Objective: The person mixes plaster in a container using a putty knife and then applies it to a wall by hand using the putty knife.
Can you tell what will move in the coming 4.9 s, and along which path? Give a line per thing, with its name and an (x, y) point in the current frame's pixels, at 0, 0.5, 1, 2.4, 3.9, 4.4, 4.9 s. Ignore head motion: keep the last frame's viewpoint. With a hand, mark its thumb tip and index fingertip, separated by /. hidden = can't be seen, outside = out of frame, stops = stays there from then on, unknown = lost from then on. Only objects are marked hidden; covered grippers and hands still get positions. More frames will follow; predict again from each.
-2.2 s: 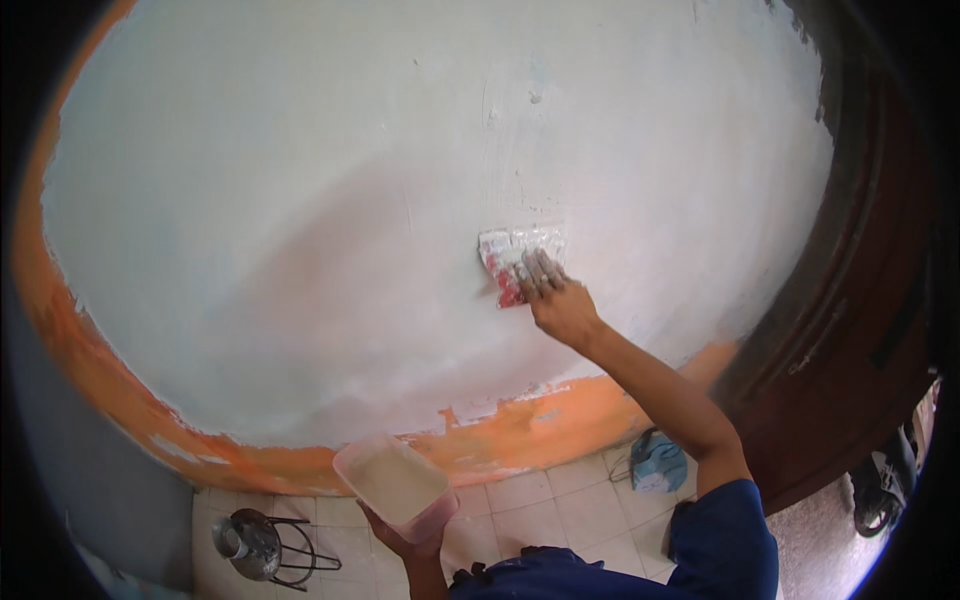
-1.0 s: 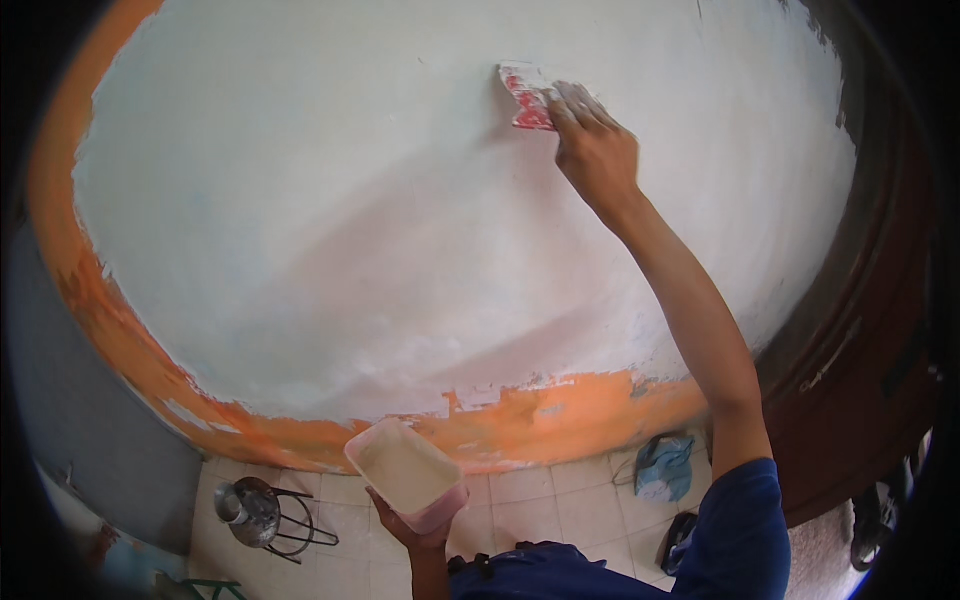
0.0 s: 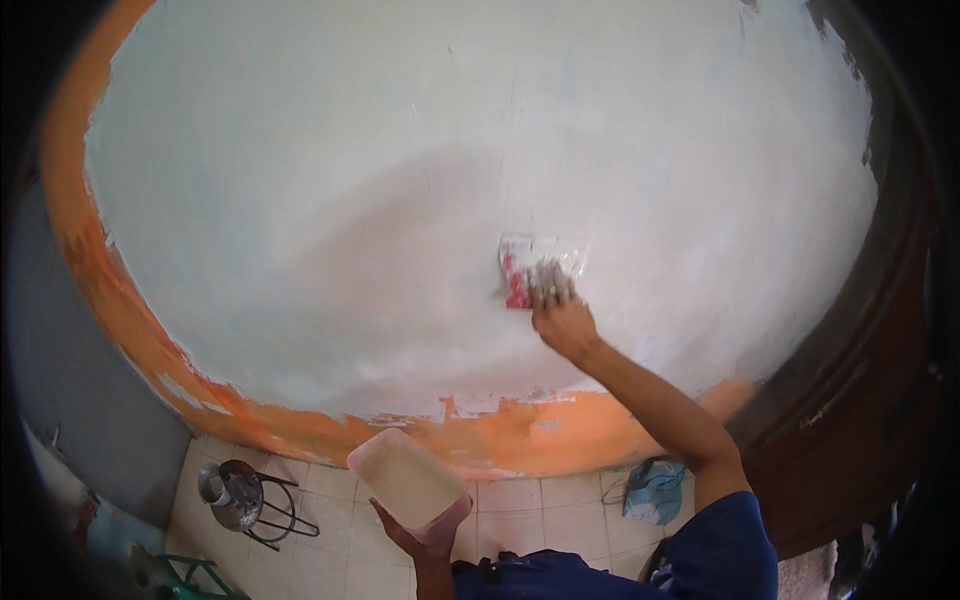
red putty knife: (537, 262) (548, 245) (570, 156) (543, 113) (439, 282) (602, 116) (635, 141)
pink plastic plaster container: (408, 484) (389, 462) (383, 464) (390, 485) (345, 476) (342, 485) (379, 485)
left hand: (393, 496)/(396, 476) (426, 474)/(379, 451) (396, 484)/(377, 449) (382, 500)/(370, 468) (361, 497)/(335, 460) (306, 494)/(338, 464) (428, 498)/(370, 474)
right hand: (545, 309)/(540, 277) (560, 278)/(552, 244) (604, 212)/(583, 171) (568, 169)/(550, 137) (459, 314)/(446, 289) (628, 164)/(612, 137) (657, 188)/(644, 151)

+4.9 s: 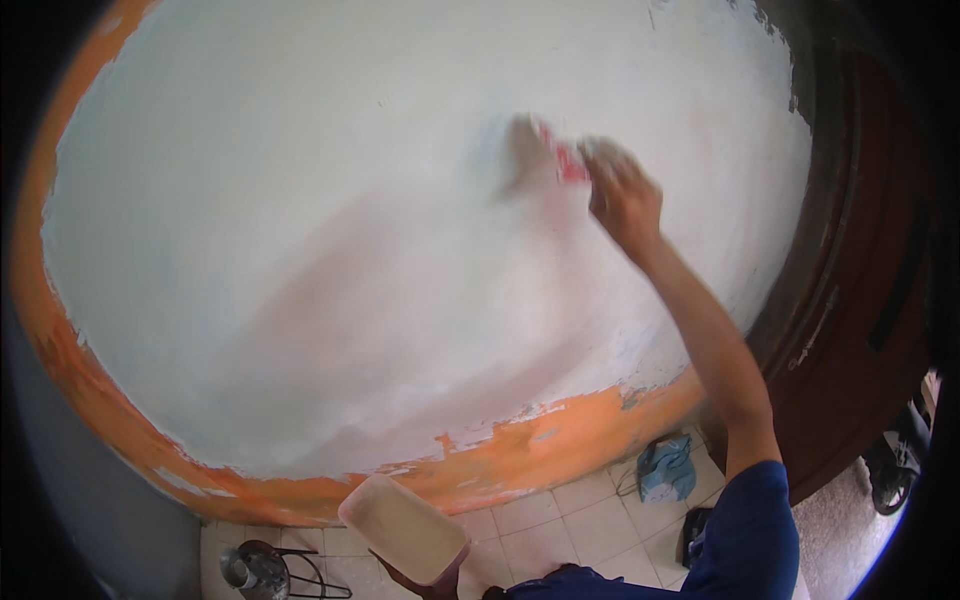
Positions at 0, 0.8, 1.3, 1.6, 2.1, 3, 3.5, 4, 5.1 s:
red putty knife: (569, 154) (590, 158) (605, 195) (562, 286) (564, 180) (558, 331) (616, 90) (560, 316) (574, 207)
pink plastic plaster container: (403, 531) (449, 521) (469, 514) (482, 518) (472, 521) (468, 518) (476, 519) (474, 517) (461, 524)
left hand: (453, 532)/(392, 523) (503, 525)/(438, 521) (521, 520)/(458, 510) (532, 523)/(469, 515) (510, 530)/(455, 513) (522, 525)/(461, 518) (527, 531)/(457, 519) (528, 522)/(474, 515) (513, 529)/(463, 521)
right hand: (597, 193)/(578, 163) (608, 208)/(596, 183) (621, 231)/(612, 205) (580, 312)/(569, 293) (590, 173)/(577, 166) (577, 355)/(565, 340) (644, 103)/(638, 96) (578, 340)/(570, 323) (597, 253)/(582, 229)

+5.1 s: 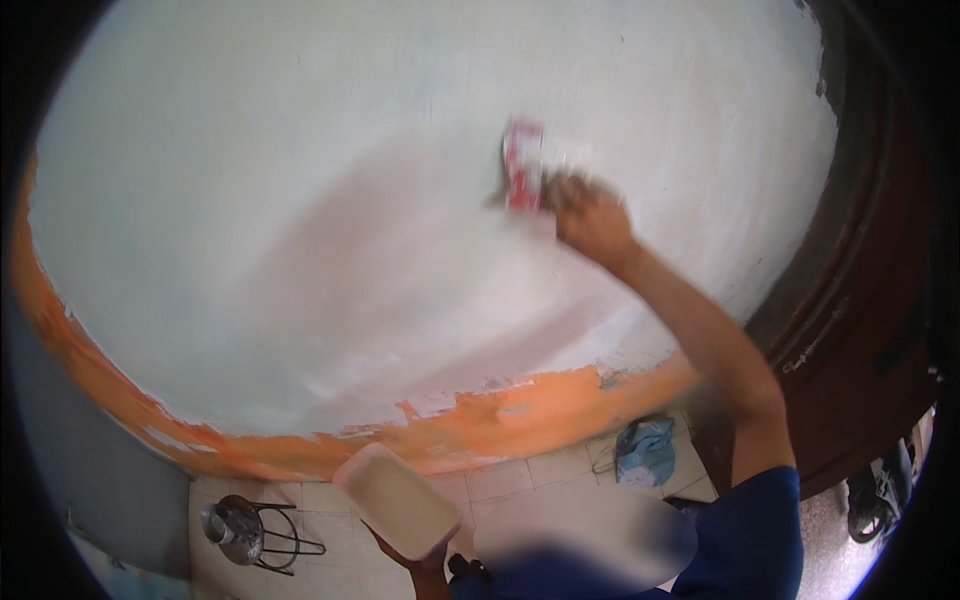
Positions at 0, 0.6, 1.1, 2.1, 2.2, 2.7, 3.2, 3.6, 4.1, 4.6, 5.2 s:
red putty knife: (540, 165) (552, 107) (547, 193) (540, 283) (536, 344) (598, 89) (511, 219) outside (464, 225) (431, 267) (406, 293)
pink plastic plaster container: (398, 502) (399, 495) (399, 498) (403, 500) (403, 499) (404, 503) (409, 499) (407, 504) (370, 509) (351, 504) (340, 499)
left hand: (451, 514)/(399, 500) (455, 518)/(390, 487) (448, 517)/(395, 493) (457, 521)/(410, 499) (457, 519)/(403, 498) (430, 527)/(402, 494) (433, 518)/(403, 493) (390, 530)/(388, 500) (418, 531)/(360, 503) (404, 522)/(337, 502) (377, 523)/(323, 496)
right hand: (566, 220)/(548, 191) (596, 105)/(581, 92) (560, 241)/(553, 214) (554, 318)/(547, 297) (558, 350)/(549, 333) (637, 143)/(631, 132) (549, 241)/(534, 231) (562, 7)/outside (509, 230)/(496, 222) (469, 295)/(458, 278) outside

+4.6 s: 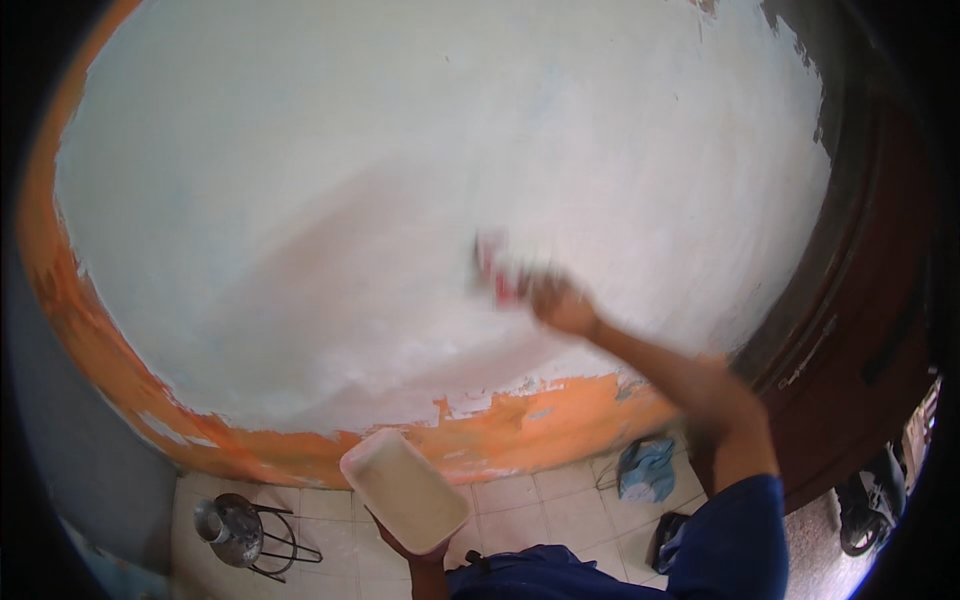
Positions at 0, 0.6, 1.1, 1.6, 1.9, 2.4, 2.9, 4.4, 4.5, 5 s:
red putty knife: (510, 265) (482, 288) (460, 306) (431, 227) (487, 402) (596, 438) (644, 294) (574, 369) (593, 373) (599, 337)
pink plastic plaster container: (403, 492) (391, 487) (372, 493) (376, 503) (392, 511) (513, 494) (527, 496) (496, 479) (499, 480) (527, 476)
left hand: (456, 511)/(390, 489) (429, 512)/(373, 485) (395, 517)/(367, 488) (391, 527)/(364, 497) (365, 526)/(378, 500) (471, 497)/(493, 479) (503, 515)/(505, 489) (522, 501)/(487, 478) (531, 500)/(492, 477) (544, 495)/(512, 473)
right hand: (541, 293)/(534, 277) (573, 29)/(571, 20) (487, 325)/(480, 314) (451, 273)/(443, 248) (502, 425)/(504, 412) (613, 450)/(606, 431) (644, 314)/(650, 286) (589, 384)/(585, 366) (602, 385)/(598, 370) (612, 337)/(610, 333)

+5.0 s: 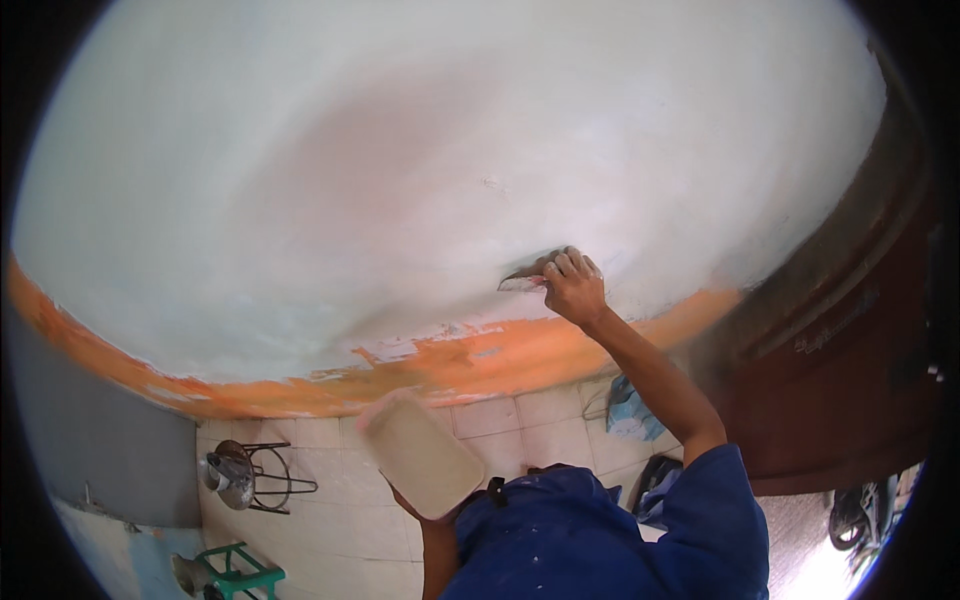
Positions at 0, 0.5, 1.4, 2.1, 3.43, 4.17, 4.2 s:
red putty knife: (531, 276) (543, 238) (530, 234) (537, 312) (552, 294) (581, 290) (576, 297)
pink plastic plaster container: (422, 454) (399, 455) (397, 465) (405, 475) (398, 488) (397, 479) (397, 479)
left hand: (432, 484)/(412, 446) (388, 481)/(401, 438) (379, 471)/(406, 442) (394, 488)/(420, 463) (384, 493)/(403, 475) (380, 486)/(404, 459) (379, 488)/(404, 461)
right hand: (552, 276)/(546, 271) (573, 233)/(571, 226) (567, 241)/(561, 231) (538, 331)/(539, 322) (571, 300)/(566, 298) (579, 310)/(579, 302) (574, 318)/(575, 310)

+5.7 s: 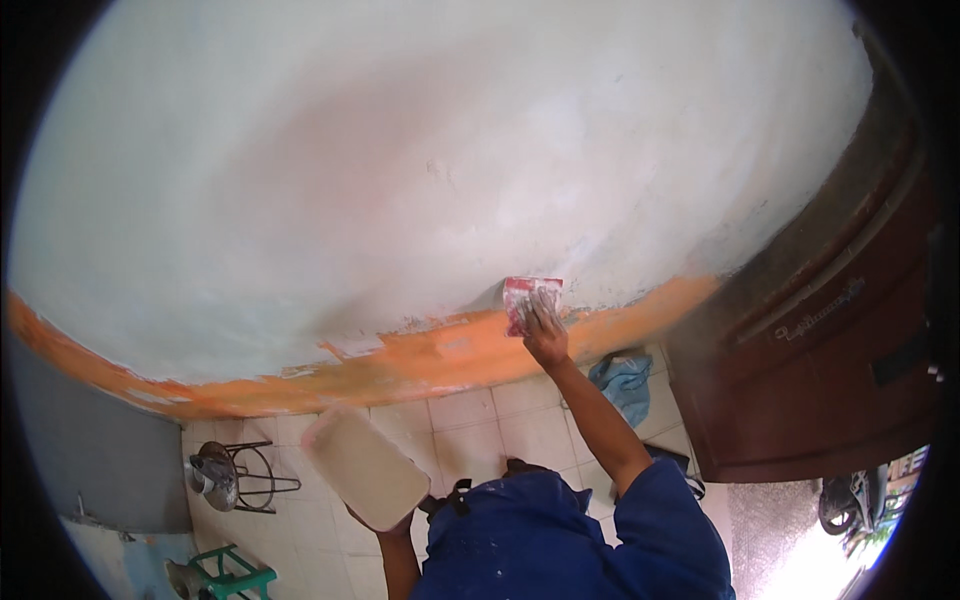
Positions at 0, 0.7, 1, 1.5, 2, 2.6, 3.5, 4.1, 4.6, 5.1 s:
red putty knife: (530, 300) (525, 319) (569, 265) (553, 304) (520, 334) (461, 228) (486, 251) (476, 221) (464, 192) (475, 258)
pink plastic plaster container: (366, 468) (366, 465) (366, 477) (370, 467) (382, 463) (361, 460) (326, 453) (318, 464) (321, 466) (312, 454)
left hand: (355, 486)/(367, 453) (348, 484)/(368, 450) (356, 496)/(366, 462) (353, 482)/(376, 448) (365, 485)/(382, 450) (347, 485)/(362, 448) (317, 476)/(329, 444) (324, 480)/(328, 449) (322, 483)/(324, 452) (320, 477)/(320, 444)
right hand: (534, 324)/(525, 301) (533, 337)/(521, 315) (564, 299)/(558, 273) (563, 327)/(555, 305) (531, 349)/(519, 331) (460, 268)/(450, 235) (507, 276)/(494, 250) (480, 247)/(474, 228) (472, 220)/(469, 203) (485, 277)/(487, 259)

